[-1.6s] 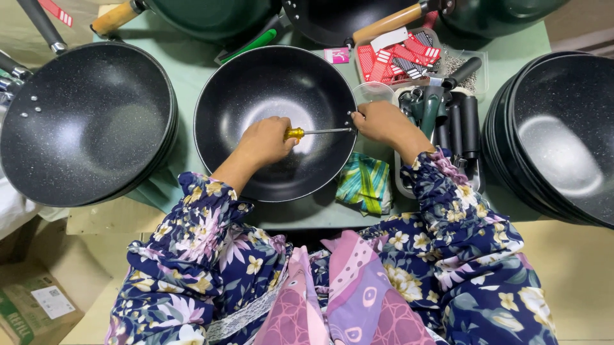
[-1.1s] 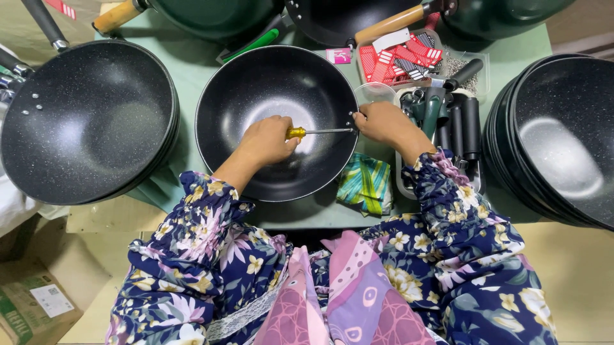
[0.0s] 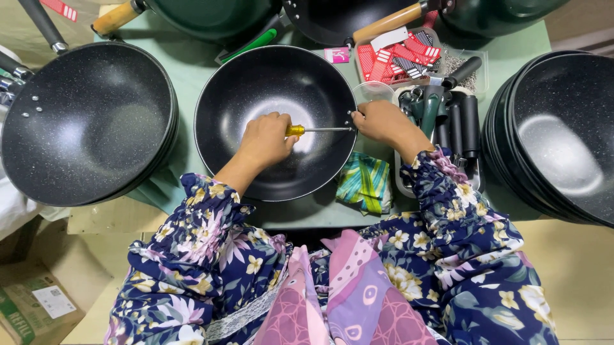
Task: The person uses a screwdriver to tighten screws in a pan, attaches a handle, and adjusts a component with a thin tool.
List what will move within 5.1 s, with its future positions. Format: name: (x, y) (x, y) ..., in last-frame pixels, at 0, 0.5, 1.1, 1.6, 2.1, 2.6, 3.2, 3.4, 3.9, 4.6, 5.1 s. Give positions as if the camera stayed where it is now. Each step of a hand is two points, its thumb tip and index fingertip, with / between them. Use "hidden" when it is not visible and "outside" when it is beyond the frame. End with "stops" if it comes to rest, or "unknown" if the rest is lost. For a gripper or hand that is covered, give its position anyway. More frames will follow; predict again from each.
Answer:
right hand: (355, 114)/(360, 117) (354, 115)/(360, 117) (355, 114)/(359, 117) (355, 115)/(360, 118) (355, 115)/(360, 118) (355, 115)/(360, 119) (355, 115)/(360, 118) (355, 115)/(360, 118) (354, 116)/(361, 119) (354, 116)/(361, 118) (352, 117)/(353, 90)

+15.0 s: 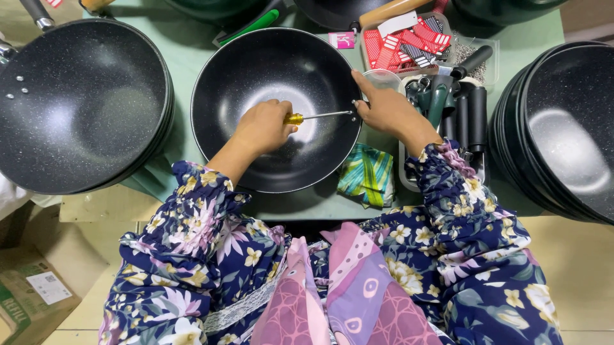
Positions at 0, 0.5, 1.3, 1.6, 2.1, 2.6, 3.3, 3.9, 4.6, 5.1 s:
left hand: (294, 128)/(286, 118) (296, 126)/(289, 117) (296, 126)/(288, 116) (299, 128)/(292, 118) (299, 128)/(291, 117) (296, 129)/(288, 118) (294, 125)/(287, 110) (292, 126)/(283, 111) (290, 122)/(282, 108) (291, 117)/(283, 102)
right hand: (356, 107)/(352, 76) (356, 107)/(352, 77) (356, 106)/(354, 77) (357, 107)/(354, 78) (356, 106)/(354, 77) (357, 107)/(354, 78) (357, 109)/(356, 77) (370, 104)/(365, 88) (369, 101)/(361, 92) (368, 102)/(361, 94)

